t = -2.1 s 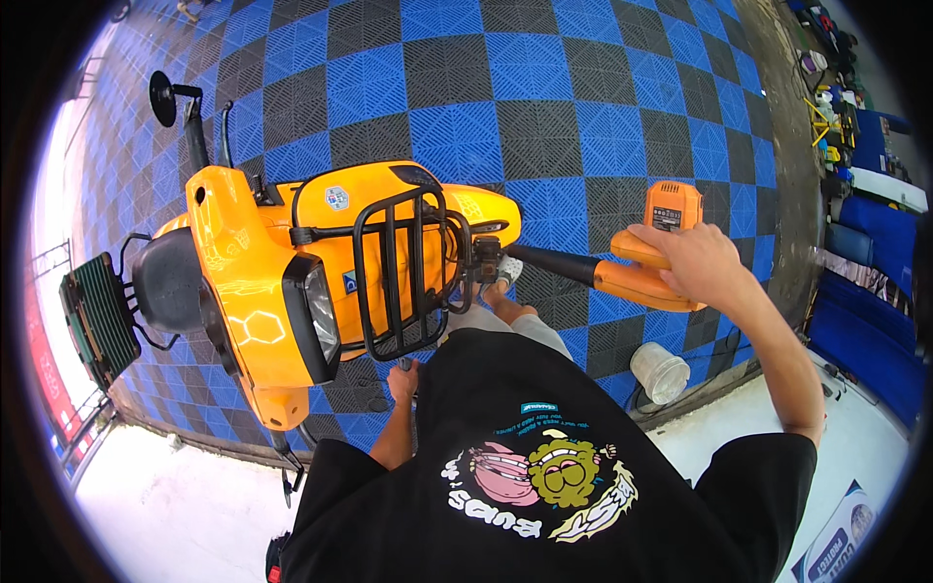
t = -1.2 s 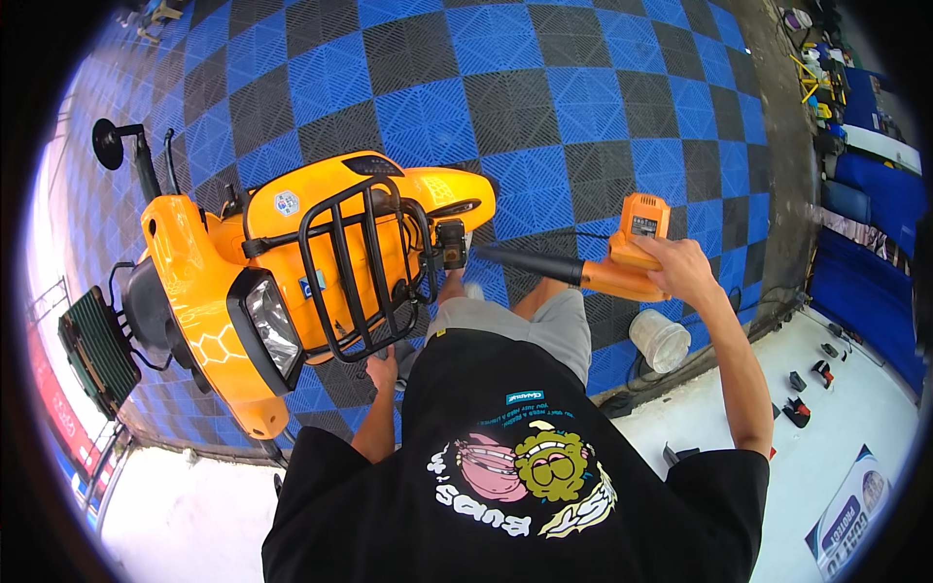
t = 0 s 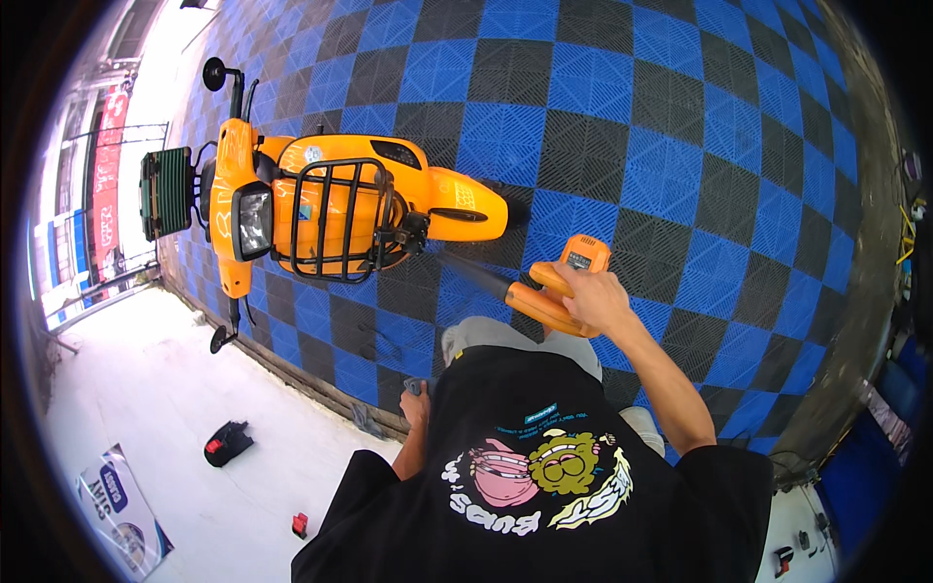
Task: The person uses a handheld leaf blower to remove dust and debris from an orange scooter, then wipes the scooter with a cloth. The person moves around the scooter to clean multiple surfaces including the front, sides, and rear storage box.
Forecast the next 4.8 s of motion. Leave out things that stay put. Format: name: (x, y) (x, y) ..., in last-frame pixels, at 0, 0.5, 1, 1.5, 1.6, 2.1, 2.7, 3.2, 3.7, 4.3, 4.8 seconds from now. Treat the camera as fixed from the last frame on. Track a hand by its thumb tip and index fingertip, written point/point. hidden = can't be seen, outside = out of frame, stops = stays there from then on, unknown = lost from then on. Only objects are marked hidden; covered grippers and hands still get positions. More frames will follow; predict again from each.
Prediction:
orange handheld leaf blower: (551, 293) (549, 284) (551, 279) (571, 183) (567, 172) (525, 127) (444, 91) (419, 83) (411, 79) (399, 78) (404, 91)
grey cleaning cloth: (417, 388) (466, 415) (510, 389) (559, 353) (569, 351) (585, 326) (561, 270) (623, 223) (612, 190) stops
left hand: (425, 382)/(416, 391) (463, 405)/(457, 414) (512, 383)/(503, 374) (548, 349)/(537, 346) (557, 349)/(547, 348) (568, 324)/(573, 342) (536, 281)/(547, 288) (608, 230)/(627, 241) (600, 196)/(623, 208) (602, 198)/(618, 208) (596, 199)/(615, 211)
right hand: (566, 299)/(559, 265) (569, 284)/(556, 251) (573, 266)/(564, 236) (577, 166)/(558, 151) (570, 157)/(553, 145) (515, 114)/(505, 106) (429, 82)/(418, 85) (404, 81)/(396, 90) (399, 78)/(389, 90) (379, 82)/(374, 91) (374, 99)/(377, 101)

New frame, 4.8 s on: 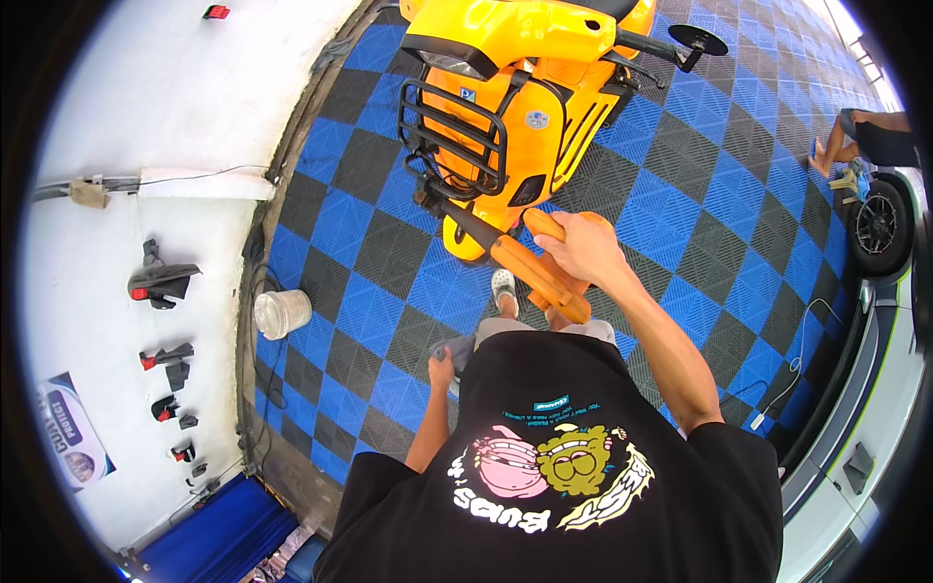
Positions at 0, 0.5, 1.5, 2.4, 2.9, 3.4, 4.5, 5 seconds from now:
orange handheld leaf blower: (536, 270) (523, 268) (520, 275) (518, 284) (519, 290) (526, 293) (588, 269) (585, 246)
grey cleaning cloth: (455, 353) (450, 348) (449, 349) (449, 355) (446, 358) (430, 343) (537, 318) (542, 314)
left hand: (447, 345)/(439, 354) (444, 341)/(437, 350) (443, 339)/(435, 347) (447, 345)/(439, 351) (446, 352)/(437, 361) (429, 337)/(424, 328) (559, 301)/(541, 278) (560, 287)/(528, 273)
right hand: (540, 240)/(551, 230) (528, 242)/(544, 229) (525, 262)/(538, 247) (526, 274)/(539, 251) (528, 281)/(540, 257) (538, 276)/(552, 255) (609, 239)/(603, 235) (603, 226)/(592, 225)

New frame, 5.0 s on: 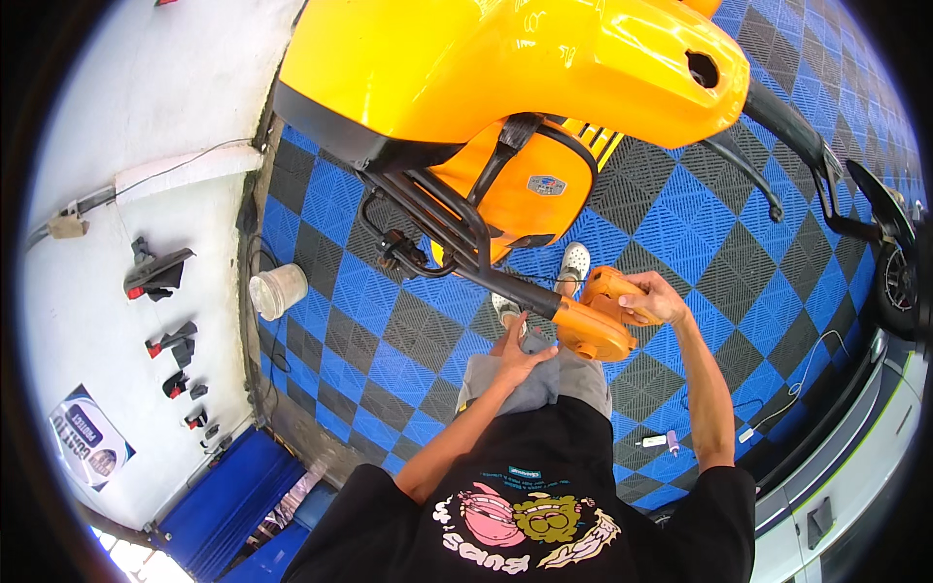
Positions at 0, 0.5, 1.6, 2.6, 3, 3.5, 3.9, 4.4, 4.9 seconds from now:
orange handheld leaf blower: (593, 319) (579, 314) (506, 380) (479, 388) (474, 381) (421, 374) (396, 343) (360, 329) (350, 281)
grey cleaning cloth: (534, 373) (531, 371) (414, 357) (413, 400) (414, 399) (396, 407) (363, 388) (376, 375) (362, 337)
left hand: (557, 350)/(525, 314) (545, 347)/(522, 327) (395, 343)/(397, 339) (400, 392)/(393, 385) (402, 389)/(393, 382) (388, 400)/(381, 393) (350, 380)/(346, 374) (383, 370)/(372, 337) (355, 316)/(356, 308)
right hand: (620, 300)/(607, 287) (605, 311)/(592, 286) (520, 392)/(531, 376) (502, 399)/(496, 394) (499, 379)/(494, 381) (438, 363)/(439, 369) (409, 338)/(411, 343) (376, 334)/(381, 334) (363, 291)/(370, 287)

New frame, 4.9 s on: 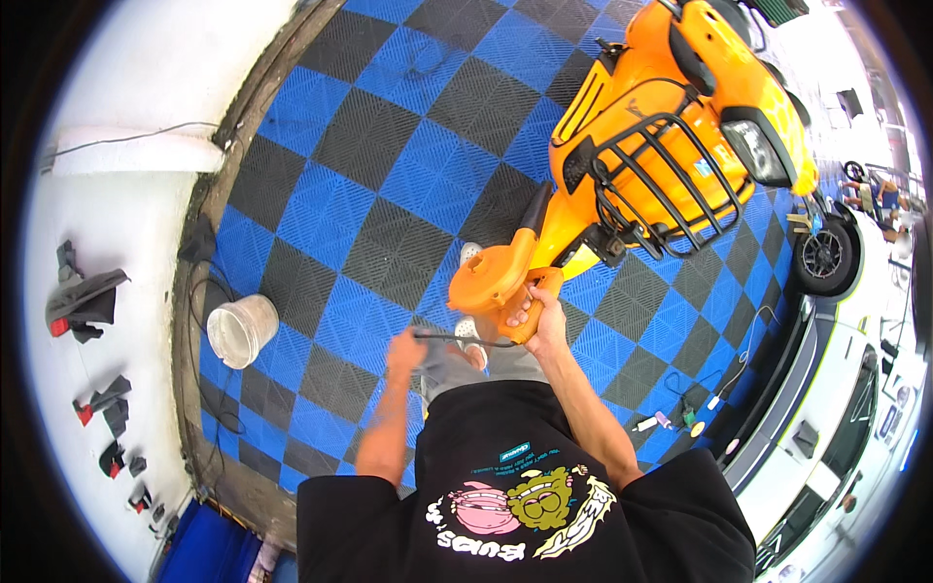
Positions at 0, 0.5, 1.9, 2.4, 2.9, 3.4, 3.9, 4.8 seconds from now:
orange handheld leaf blower: (500, 283) (490, 257) (482, 159) (529, 140) (535, 128) (556, 102) (543, 96) (515, 121)
grey cleaning cloth: (434, 364) (337, 329) (287, 232) (322, 164) (339, 160) (366, 134) (352, 137) (325, 149)
left hand: (425, 341)/(418, 331) (325, 317)/(316, 296) (290, 216)/(281, 202) (330, 146)/(321, 134) (347, 143)/(337, 132) (375, 129)/(367, 118) (360, 125)/(349, 113) (328, 129)/(318, 118)
right hand: (531, 290)/(530, 287) (523, 267)/(522, 264) (508, 169)/(505, 174) (558, 148)/(554, 150) (564, 134)/(561, 137) (584, 106)/(580, 108) (574, 101)/(568, 102) (546, 133)/(540, 135)

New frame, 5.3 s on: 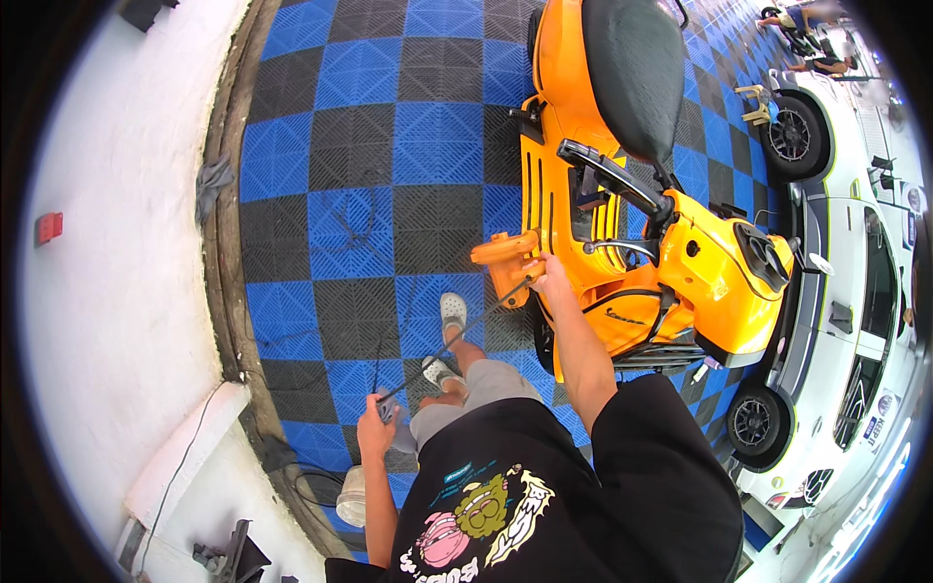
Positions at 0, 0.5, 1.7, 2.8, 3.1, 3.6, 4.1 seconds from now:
orange handheld leaf blower: (510, 258) (521, 226) (521, 200) (476, 272) (470, 303) (459, 401) (474, 413)
grey cleaning cloth: (397, 426) (422, 398) (437, 389) (368, 433) (344, 442) (321, 447) (339, 463)
left hand: (397, 408)/(379, 399) (426, 400)/(410, 388) (440, 391)/(422, 376) (355, 418)/(333, 410) (331, 428)/(311, 419) (308, 430)/(293, 426) (331, 446)/(316, 440)
right hand: (541, 251)/(536, 257) (550, 209)/(548, 217) (546, 177)/(543, 190) (506, 259)/(498, 266) (503, 304)/(496, 306) (503, 410)/(484, 407) (517, 415)/(501, 418)

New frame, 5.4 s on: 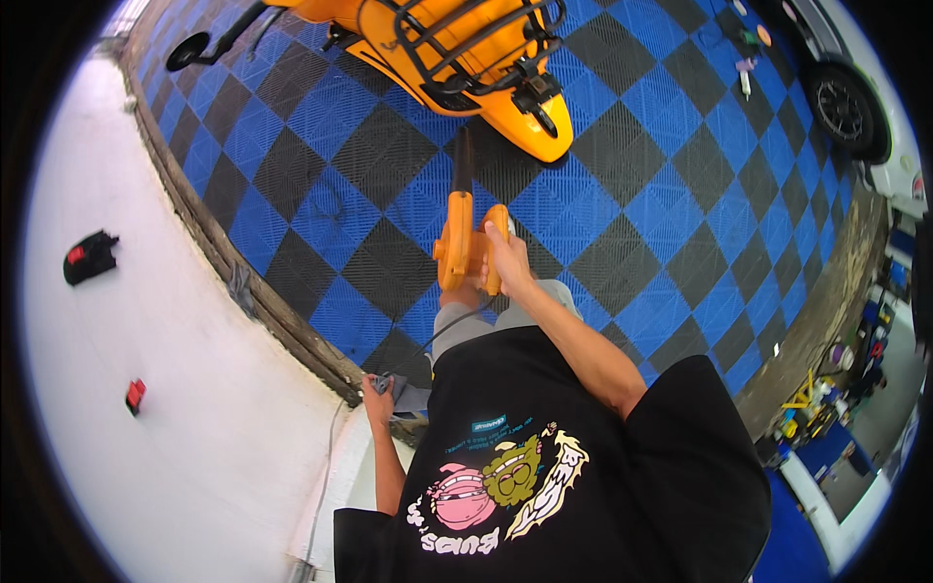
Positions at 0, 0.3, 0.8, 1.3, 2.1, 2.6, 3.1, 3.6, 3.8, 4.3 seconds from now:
orange handheld leaf blower: (465, 242) (476, 236) (491, 231) (513, 217) (514, 230) (515, 234) (503, 231) (520, 227) (542, 222) (614, 217)
grey cleaning cloth: (402, 394) (387, 393) (396, 370) (429, 319) hidden hidden hidden hidden hidden (451, 320)
left hand: (391, 376)/(375, 377) (385, 374)/(369, 369) (396, 350)/(382, 341) (431, 309)/(418, 297) unknown
right hand: (490, 222)/(486, 240) (489, 226)/(486, 239) (499, 230)/(497, 228) (515, 226)/(517, 220) (517, 255)/(521, 236) (521, 257)/(516, 240) (510, 254)/(503, 237) (526, 250)/(521, 232) (546, 242)/(544, 226) (623, 228)/(618, 217)

